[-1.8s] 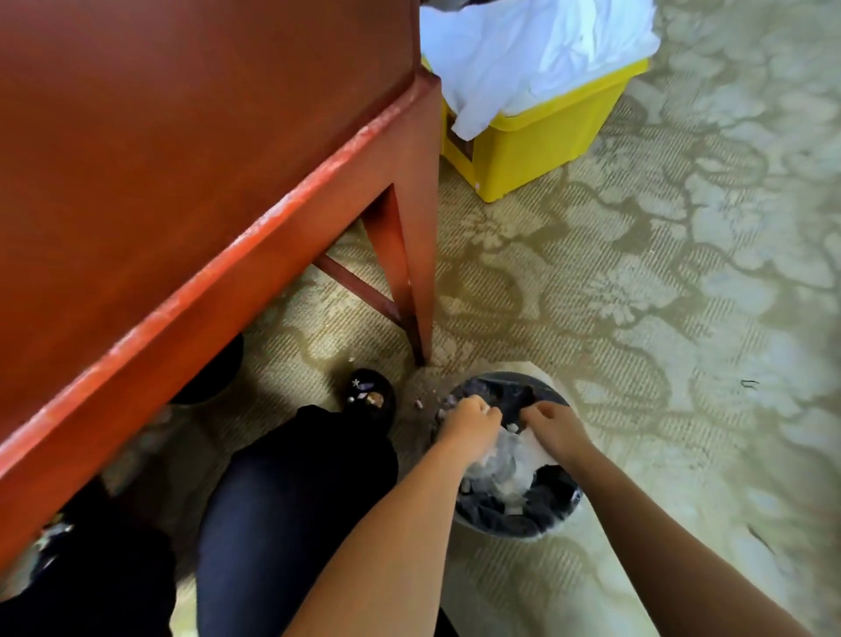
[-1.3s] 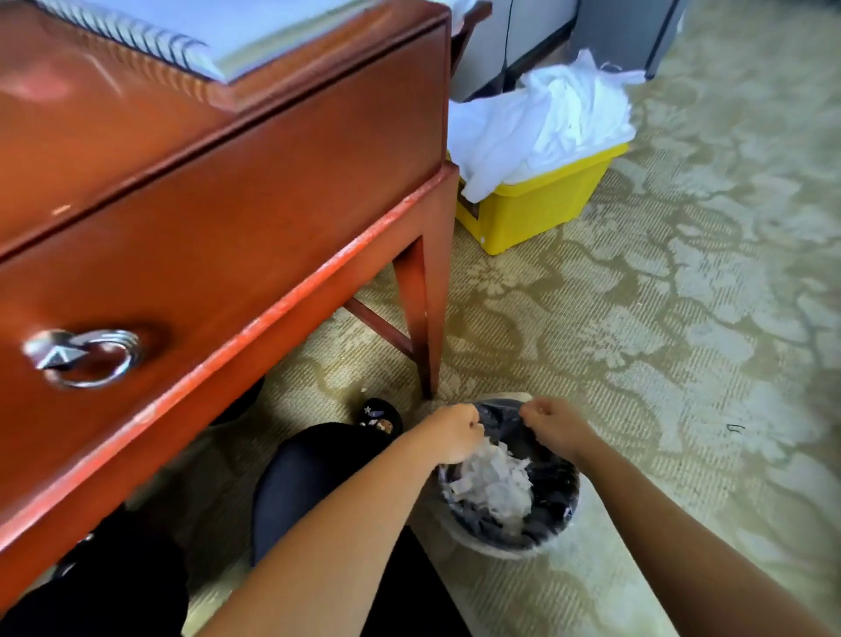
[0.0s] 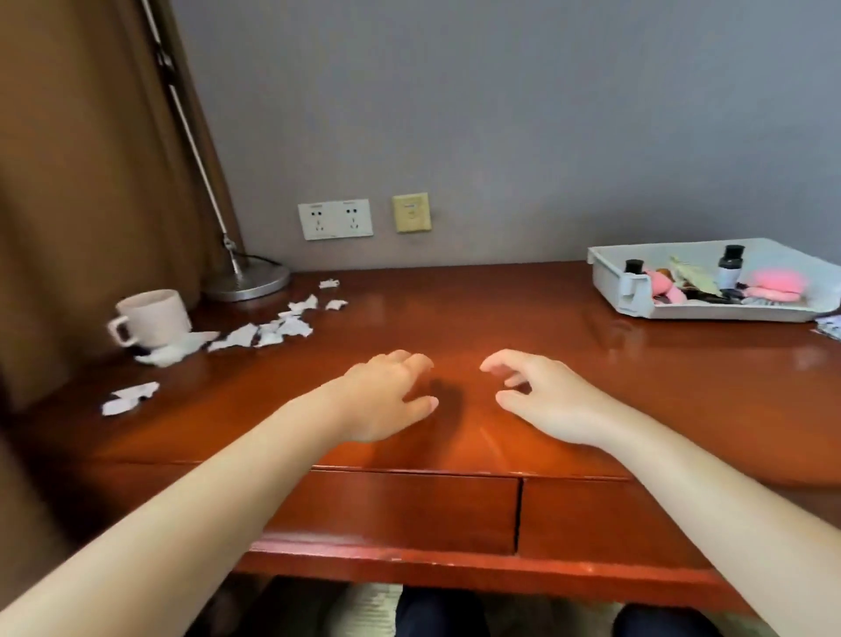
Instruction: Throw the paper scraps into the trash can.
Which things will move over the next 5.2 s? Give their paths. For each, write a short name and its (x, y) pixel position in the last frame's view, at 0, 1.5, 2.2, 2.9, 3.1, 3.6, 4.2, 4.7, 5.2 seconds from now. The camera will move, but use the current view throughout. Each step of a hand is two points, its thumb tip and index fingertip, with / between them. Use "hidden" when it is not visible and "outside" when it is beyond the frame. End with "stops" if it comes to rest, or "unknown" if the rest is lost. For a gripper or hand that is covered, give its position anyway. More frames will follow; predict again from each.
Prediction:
bunch of white paper scraps: (164, 361) (173, 328) (184, 331) (186, 336) (186, 333) (188, 330) (193, 338) (190, 341) (209, 348)
bunch of white paper scraps: (243, 338) (217, 330) (238, 342) (233, 341) (234, 338) (247, 328) (290, 308) (338, 299) (362, 329)
left hand: (438, 396)/(436, 361) (204, 345)/(193, 339) (199, 351)/(199, 352) (197, 345)/(209, 348) (215, 342)/(213, 334) (208, 341)/(212, 338) (242, 353)/(229, 354) (226, 343)/(226, 342) (252, 326)/(239, 363)
right hand: (491, 389)/(471, 364) (224, 349)/(229, 336) (252, 337)/(245, 334) (221, 345)/(228, 314) (224, 343)/(221, 318) (248, 318)/(246, 323) (305, 280)/(318, 307) (343, 280)/(355, 303) (369, 273)/(373, 297)

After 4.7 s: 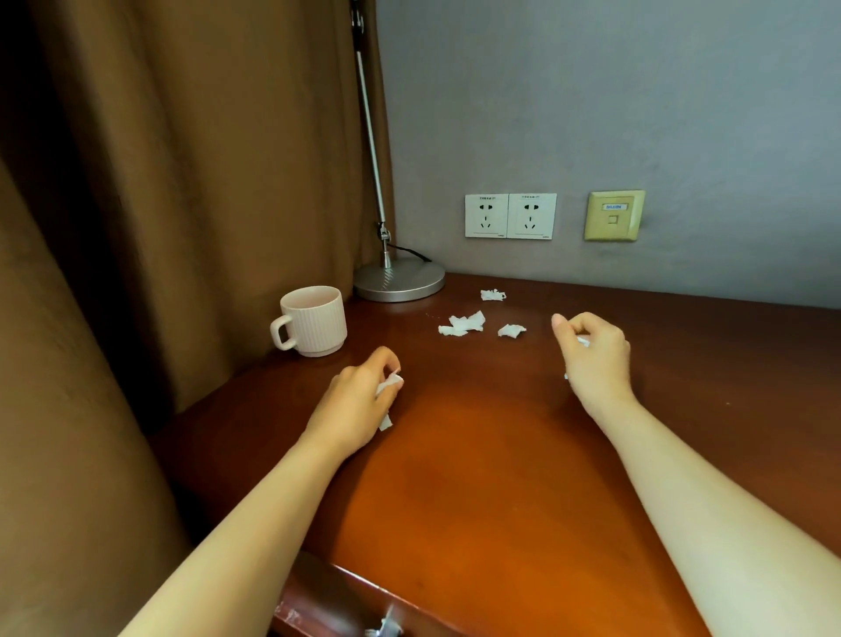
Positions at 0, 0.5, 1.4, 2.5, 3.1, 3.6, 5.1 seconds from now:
bunch of white paper scraps: (389, 394) (442, 436) hidden hidden hidden hidden hidden
bunch of white paper scraps: (578, 352) (639, 420) hidden hidden hidden hidden hidden
left hand: (402, 373)/(401, 370) (453, 370)/(435, 424) unknown
right hand: (559, 311)/(567, 343) (620, 315)/(625, 353) unknown

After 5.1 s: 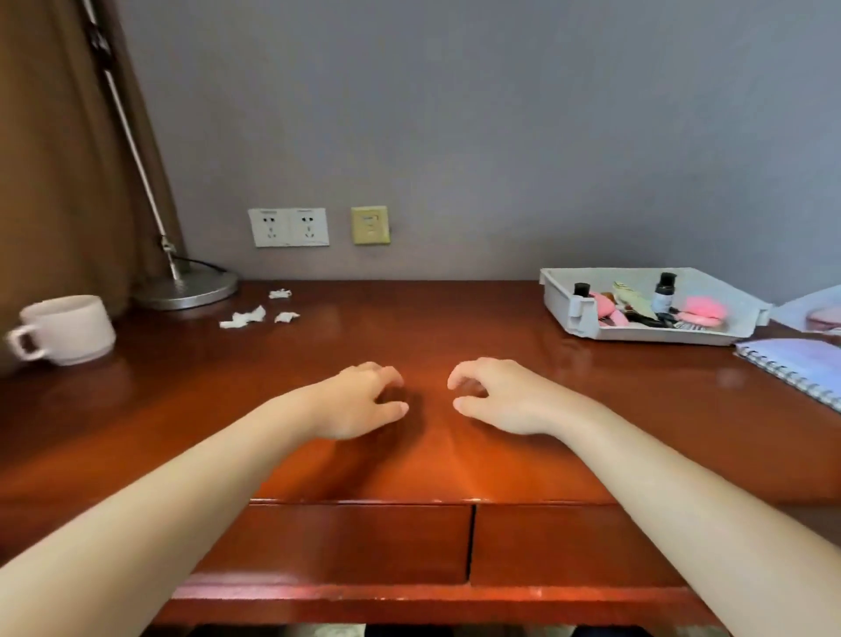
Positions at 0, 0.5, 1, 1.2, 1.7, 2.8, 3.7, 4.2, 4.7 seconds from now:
white paper scrap: (286, 317) (286, 317) (286, 317) (279, 322) (273, 306) hidden hidden hidden hidden
ragged white paper scrap: (280, 293) (280, 293) (280, 293) (280, 293) (271, 293) (288, 312) (430, 379) (603, 459) outside
left hand: (409, 402)/(406, 380) (269, 361)/(250, 336) (246, 324)/(232, 302) (252, 317)/(242, 296) (261, 314)/(257, 313) (240, 318)/(251, 323) (328, 369)/(316, 405) (560, 433)/(517, 476) outside
right hand: (450, 397)/(439, 383) (303, 365)/(306, 341) (275, 325)/(276, 301) (276, 318)/(274, 310) (269, 306)/(268, 288) (271, 312)/(275, 314) (360, 364)/(376, 387) (559, 440)/(615, 488) outside

